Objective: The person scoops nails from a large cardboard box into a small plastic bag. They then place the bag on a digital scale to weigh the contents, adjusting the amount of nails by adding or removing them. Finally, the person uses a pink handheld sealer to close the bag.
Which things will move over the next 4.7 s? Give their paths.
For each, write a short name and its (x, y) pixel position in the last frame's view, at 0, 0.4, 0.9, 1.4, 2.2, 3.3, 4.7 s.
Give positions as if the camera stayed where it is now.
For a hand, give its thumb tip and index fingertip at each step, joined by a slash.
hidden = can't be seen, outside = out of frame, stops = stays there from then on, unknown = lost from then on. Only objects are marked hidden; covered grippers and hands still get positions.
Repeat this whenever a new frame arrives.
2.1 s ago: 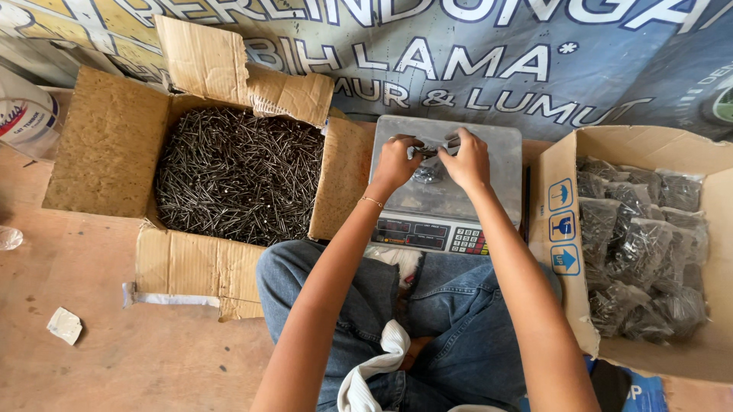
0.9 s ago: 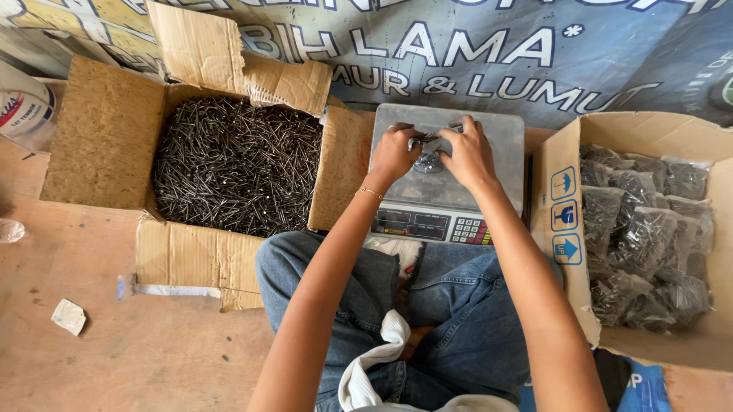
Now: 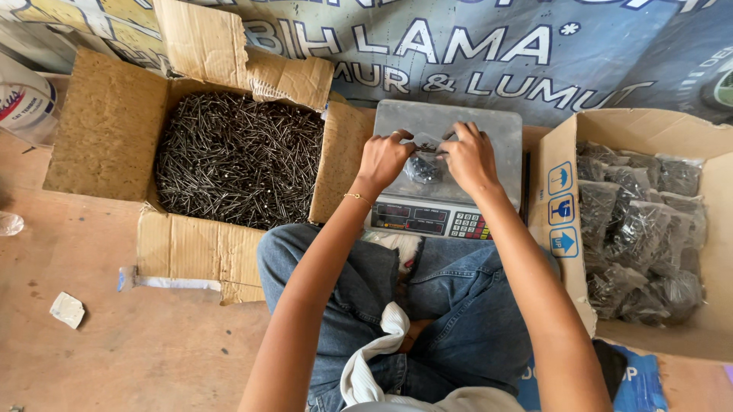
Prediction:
small clear plastic bag of nails: (424, 165) (422, 163) (425, 163) (424, 157) (419, 154) (407, 155) (434, 155)
left hand: (411, 150)/(412, 152) (410, 152)/(411, 148) (420, 141)/(414, 146) (408, 145)/(416, 139) (408, 145)/(411, 128) (412, 166)/(402, 132) (430, 167)/(420, 143)
right hand: (442, 158)/(445, 156) (439, 157)/(440, 145) (434, 146)/(434, 142) (442, 147)/(436, 139) (416, 146)/(420, 136) (384, 118)/(388, 110) (446, 150)/(449, 140)

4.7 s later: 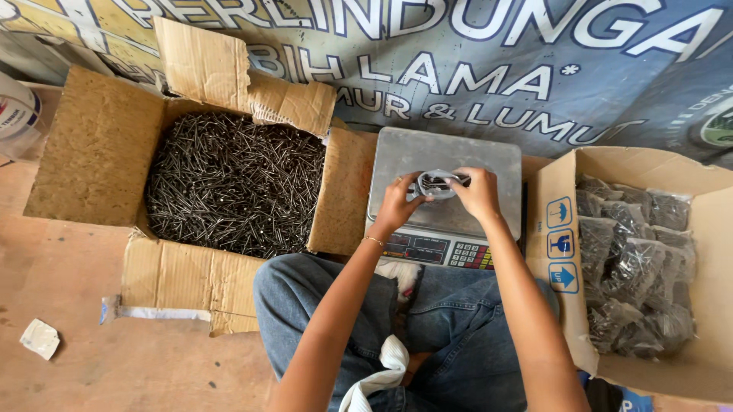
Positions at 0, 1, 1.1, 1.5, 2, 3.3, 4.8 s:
left hand: (432, 198)/(423, 173) (384, 214)/(372, 178) (383, 221)/(370, 186) (402, 225)/(394, 188) (423, 208)/(418, 170) (407, 215)/(396, 182) (411, 219)/(402, 184)
right hand: (448, 181)/(451, 171) (446, 185)/(445, 178) (448, 185)/(449, 176) (446, 187)/(449, 178) (448, 181)/(450, 181) (306, 175)/(304, 161) (399, 166)/(399, 155)

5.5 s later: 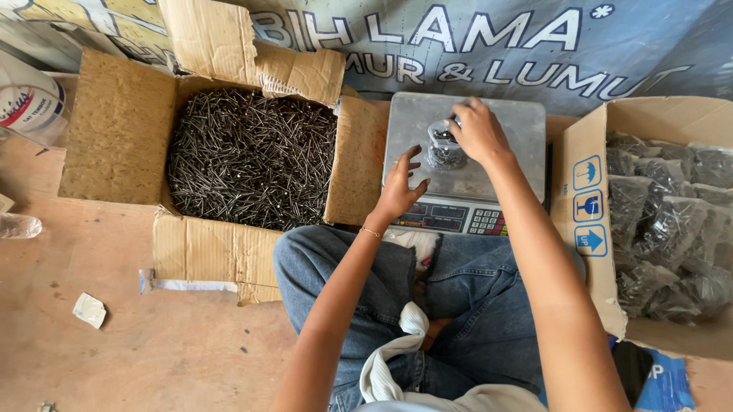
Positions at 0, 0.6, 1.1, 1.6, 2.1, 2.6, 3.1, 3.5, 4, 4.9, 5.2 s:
small clear plastic bag of nails: (446, 148) (448, 149) (444, 146) (440, 147) (436, 152) (439, 147) (446, 147) (453, 154) (467, 161) (462, 154) (458, 159)
left hand: (428, 182)/(418, 146) (443, 162)/(446, 129) (441, 161)/(436, 128) (440, 160)/(436, 128) (437, 161)/(434, 129) (438, 159)/(435, 133) (436, 157)/(437, 130) (438, 142)/(439, 136) (451, 137)/(459, 131) (448, 147)/(453, 137) (446, 149)/(454, 135)
right hand: (450, 125)/(451, 116) (458, 148)/(453, 135) (454, 151)/(455, 148) (452, 145)/(454, 142) (434, 116)/(424, 115) (434, 135)/(437, 121) (454, 137)/(454, 130) (460, 144)/(482, 131) (476, 138)/(488, 128) (483, 139)/(492, 134) (486, 148)/(487, 142)

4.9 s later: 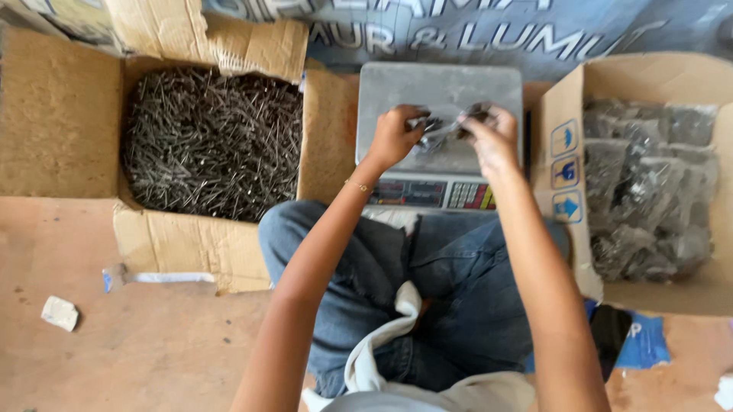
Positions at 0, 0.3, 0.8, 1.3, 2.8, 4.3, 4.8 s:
small clear plastic bag of nails: (435, 132) (433, 137) (428, 141) (430, 143) (427, 133) (424, 143) (424, 143)
left hand: (422, 125)/(429, 113) (420, 126)/(428, 111) (409, 125)/(423, 112) (409, 124)/(414, 124) (403, 125)/(413, 119) (411, 134)/(417, 109) (404, 134)/(415, 101)
right hand: (459, 115)/(469, 110) (462, 126)/(463, 119) (456, 153)/(461, 120) (464, 134)/(464, 132) (485, 217)/(503, 207) (449, 132)/(451, 114) (450, 134)/(451, 117)

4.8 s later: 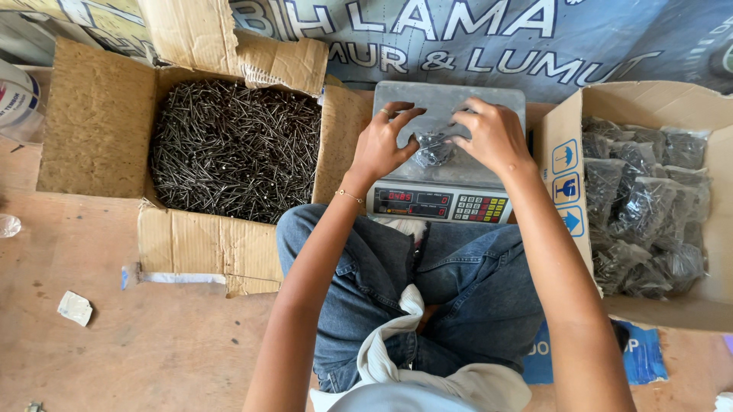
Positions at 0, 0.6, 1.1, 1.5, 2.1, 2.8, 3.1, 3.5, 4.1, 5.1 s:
left hand: (414, 141)/(423, 111) (412, 143)/(423, 115) (410, 145)/(416, 110) (409, 143)/(412, 111) (402, 146)/(401, 116) (408, 147)/(403, 118) (433, 156)/(437, 119) (424, 132)/(425, 130) (410, 135)/(402, 120) (433, 171)/(414, 146)
right hand: (455, 140)/(456, 124) (456, 142)/(456, 125) (437, 130)/(439, 124) (440, 124)/(440, 129) (414, 117)/(429, 97) (433, 137)/(441, 108) (465, 155)/(454, 131) (468, 135)/(467, 133) (453, 136)/(454, 134) (450, 127)/(452, 125)

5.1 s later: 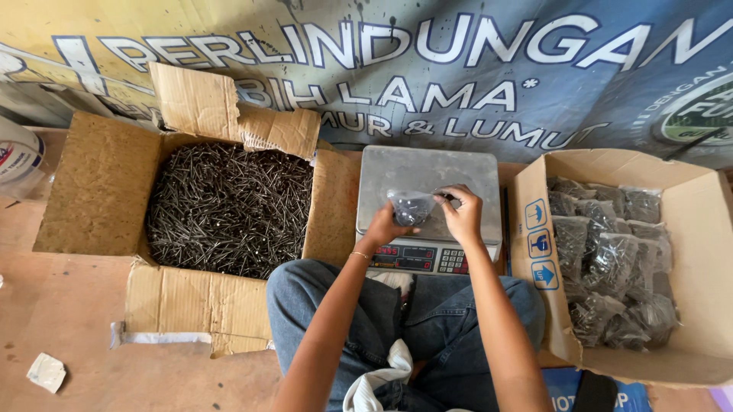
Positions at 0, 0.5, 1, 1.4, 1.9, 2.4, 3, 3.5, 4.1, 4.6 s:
small clear plastic bag of nails: (411, 208) (418, 194) (410, 198) (417, 201) (421, 206) (420, 216) stops
left hand: (419, 231)/(402, 207) (422, 203)/(402, 219) (414, 209)/(407, 190) (415, 216)/(410, 180) (404, 198)/(398, 188) (403, 216)/(402, 206) (404, 205)/(397, 196) (406, 201)/(396, 191) (403, 203)/(401, 202) (404, 210)/(400, 212)
right hand: (433, 193)/(435, 191) (438, 177)/(441, 174) (440, 170)/(442, 165) (442, 189)/(444, 188) (442, 195)/(443, 195) (444, 211)/(445, 208) stops

